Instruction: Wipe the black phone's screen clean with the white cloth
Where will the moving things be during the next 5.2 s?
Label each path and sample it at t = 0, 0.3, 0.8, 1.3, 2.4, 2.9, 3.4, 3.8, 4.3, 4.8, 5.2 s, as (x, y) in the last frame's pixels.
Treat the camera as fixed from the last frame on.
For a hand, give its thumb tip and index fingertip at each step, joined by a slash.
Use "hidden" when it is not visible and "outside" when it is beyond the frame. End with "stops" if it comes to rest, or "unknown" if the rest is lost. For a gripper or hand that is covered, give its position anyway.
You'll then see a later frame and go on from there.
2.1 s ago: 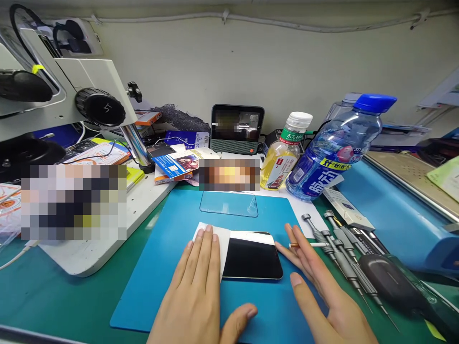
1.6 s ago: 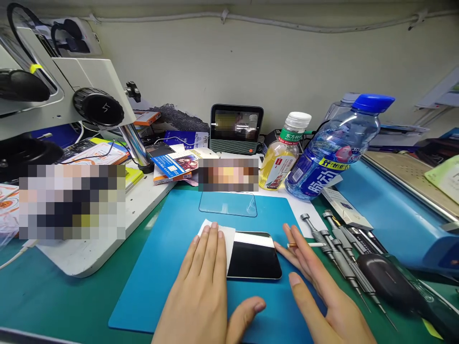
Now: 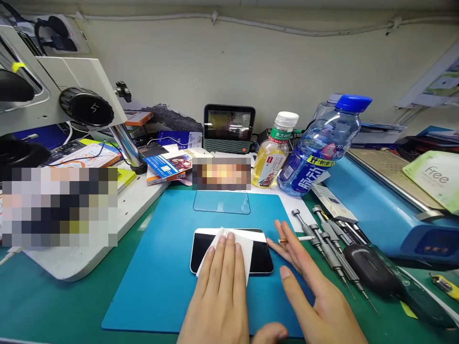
white cloth: (227, 254) (234, 254) (245, 251) (254, 248) (253, 252) (243, 245) (236, 244) (226, 261) (219, 264) (206, 267) (204, 243)
left hand: (271, 315)/(243, 247) (280, 306)/(249, 245) (300, 307)/(261, 242) (313, 312)/(275, 242) (306, 313)/(271, 246) (309, 322)/(259, 237) (292, 308)/(251, 235) (260, 305)/(243, 248) (269, 337)/(235, 251) (244, 325)/(221, 257) (252, 291)/(218, 227)

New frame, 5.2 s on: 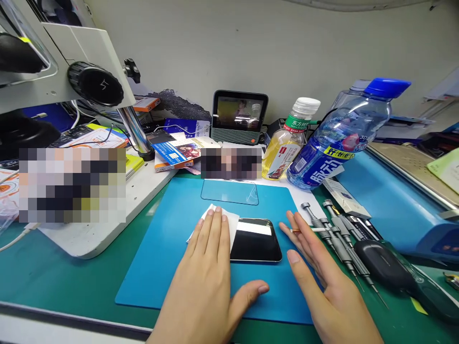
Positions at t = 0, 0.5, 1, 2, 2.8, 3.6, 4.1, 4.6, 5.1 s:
white cloth: (214, 230) (210, 231) (208, 250) (215, 242) (223, 251) (236, 235) (246, 234) (254, 248) (261, 255)
left hand: (263, 280)/(229, 216) (254, 284)/(223, 220) (251, 320)/(224, 241) (260, 306)/(231, 234) (278, 326)/(245, 240) (283, 288)/(255, 223) (288, 283)/(263, 224) (315, 333)/(273, 243) (290, 296)/(279, 250)
right hand: (289, 249)/(294, 215) (288, 249)/(296, 215) (287, 248)/(296, 215) (290, 249)/(296, 215) (291, 250)/(295, 215) (291, 248)/(293, 214) (290, 249)/(294, 214) (291, 249)/(294, 215) (299, 246)/(302, 215)

